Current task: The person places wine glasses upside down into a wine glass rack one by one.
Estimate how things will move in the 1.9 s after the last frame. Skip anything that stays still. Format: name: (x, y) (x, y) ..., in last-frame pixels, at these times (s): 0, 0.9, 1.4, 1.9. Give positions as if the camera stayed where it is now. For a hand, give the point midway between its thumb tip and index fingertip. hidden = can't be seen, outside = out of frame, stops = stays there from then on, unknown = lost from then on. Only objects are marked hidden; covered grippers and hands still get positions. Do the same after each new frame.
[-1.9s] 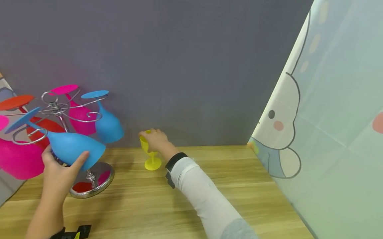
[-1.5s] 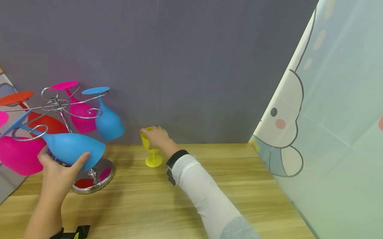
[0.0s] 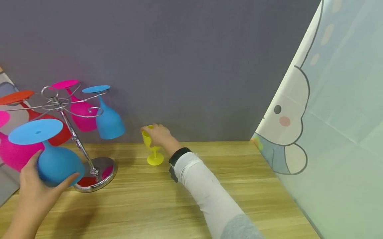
left hand: (46, 165) (44, 165) (23, 161) unknown

